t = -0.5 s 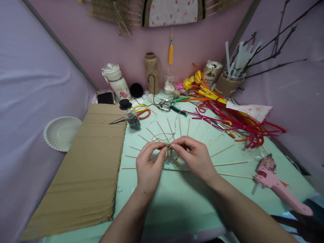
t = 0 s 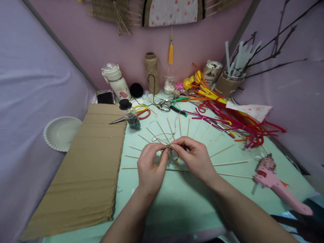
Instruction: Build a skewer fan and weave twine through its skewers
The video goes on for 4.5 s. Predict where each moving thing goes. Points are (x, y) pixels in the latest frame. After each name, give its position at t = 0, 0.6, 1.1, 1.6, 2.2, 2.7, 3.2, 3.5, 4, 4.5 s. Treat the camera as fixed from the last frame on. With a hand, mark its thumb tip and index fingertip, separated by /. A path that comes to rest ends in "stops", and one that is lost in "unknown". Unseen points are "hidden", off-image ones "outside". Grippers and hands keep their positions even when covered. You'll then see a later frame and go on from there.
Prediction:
jute twine tassel bundle: (169, 152) (170, 153) (171, 153) (168, 159) (170, 159) (166, 156) (159, 147) (158, 148) (168, 153) (169, 154)
left hand: (166, 151)/(168, 150) (167, 150)/(168, 149) (167, 151)/(171, 148) (168, 150)/(167, 152) (168, 150)/(168, 154) (165, 149)/(164, 151) (157, 144)/(160, 143) (155, 143)/(158, 144) (166, 147)/(172, 148) (168, 146)/(174, 145)
right hand: (172, 145)/(171, 148) (172, 144)/(171, 147) (171, 145)/(170, 147) (171, 147)/(168, 150) (171, 149)/(170, 149) (172, 154)/(165, 151) (167, 160)/(158, 142) (168, 162)/(157, 152) (172, 149)/(169, 146) (173, 148)/(170, 150)

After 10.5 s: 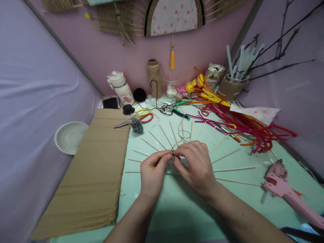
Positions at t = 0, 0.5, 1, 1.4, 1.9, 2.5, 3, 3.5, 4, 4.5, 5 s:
jute twine tassel bundle: (172, 157) (169, 157) (162, 160) (168, 161) (173, 161) (171, 160) (171, 161) (167, 157) (170, 156) (172, 161) (171, 156)
left hand: (170, 154)/(171, 151) (169, 152)/(169, 150) (159, 146)/(160, 146) (167, 151)/(164, 153) (173, 155)/(169, 156) (171, 152)/(168, 149) (172, 153)/(169, 151) (167, 151)/(164, 150) (168, 154)/(168, 152) (172, 156)/(166, 156) (172, 157)/(176, 164)
right hand: (176, 155)/(174, 156) (173, 157)/(170, 157) (168, 167)/(165, 168) (172, 155)/(169, 152) (176, 152)/(175, 155) (175, 153)/(171, 151) (175, 153)/(174, 157) (173, 158)/(166, 153) (173, 156)/(170, 152) (175, 158)/(169, 158) (176, 153)/(171, 154)

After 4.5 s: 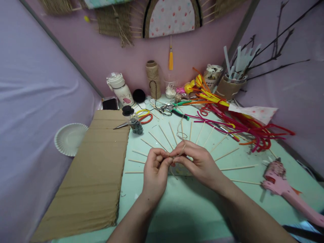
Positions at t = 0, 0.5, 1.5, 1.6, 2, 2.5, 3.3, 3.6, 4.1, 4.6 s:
left hand: (171, 156)/(166, 156) (172, 158)/(175, 164) (173, 157)/(176, 166) (171, 155)/(172, 166) (171, 153)/(169, 167) (173, 156)/(170, 172) (173, 161)/(175, 171) (173, 160)/(174, 168) (175, 162)/(178, 167) (175, 163)/(176, 170)
right hand: (175, 158)/(169, 158) (175, 153)/(170, 155) (175, 150)/(170, 155) (175, 150)/(167, 152) (175, 152)/(169, 152) (174, 156)/(174, 155) (174, 162)/(174, 161) (177, 159)/(175, 162) (177, 160)/(178, 162) (176, 165)/(178, 166)

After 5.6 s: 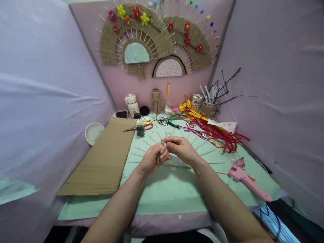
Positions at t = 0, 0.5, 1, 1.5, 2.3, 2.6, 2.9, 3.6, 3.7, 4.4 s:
left hand: (164, 144)/(161, 153) (166, 148)/(161, 158) (167, 146)/(168, 154) (165, 145)/(166, 153) (162, 143)/(165, 151) (163, 143)/(167, 147) (164, 143)/(167, 150) (163, 143)/(168, 144) (162, 142)/(167, 145) (160, 142)/(166, 143)
right hand: (166, 144)/(162, 142) (165, 148)/(165, 149) (165, 144)/(167, 146) (165, 144)/(164, 145) (166, 141)/(166, 143) (165, 142)/(164, 143) (166, 143)/(165, 144) (166, 143)/(167, 142) (166, 142)/(165, 141) (163, 145)/(158, 143)

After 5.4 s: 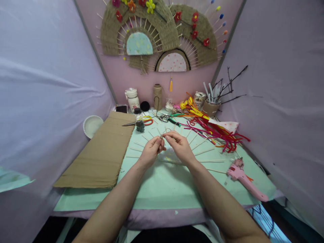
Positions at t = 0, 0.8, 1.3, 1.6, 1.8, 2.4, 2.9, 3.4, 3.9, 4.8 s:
jute twine tassel bundle: (162, 140) (163, 143) (165, 144) (165, 144) (165, 144) (163, 145) (165, 143) (165, 143) (164, 144) (154, 140)
left hand: (162, 137)/(162, 146) (163, 140)/(161, 151) (166, 141)/(165, 152) (164, 140)/(166, 149) (159, 136)/(159, 136) (161, 142)/(162, 141) (165, 140)/(168, 135) (165, 141)/(168, 138) (165, 141)/(167, 146) (152, 134)/(153, 134)
right hand: (166, 136)/(162, 137) (164, 141)/(164, 143) (165, 142)/(164, 144) (166, 139)/(166, 142) (165, 139)/(164, 143) (162, 141)/(164, 144) (165, 139)/(165, 142) (164, 139)/(167, 142) (166, 140)/(165, 138) (165, 138)/(163, 138)

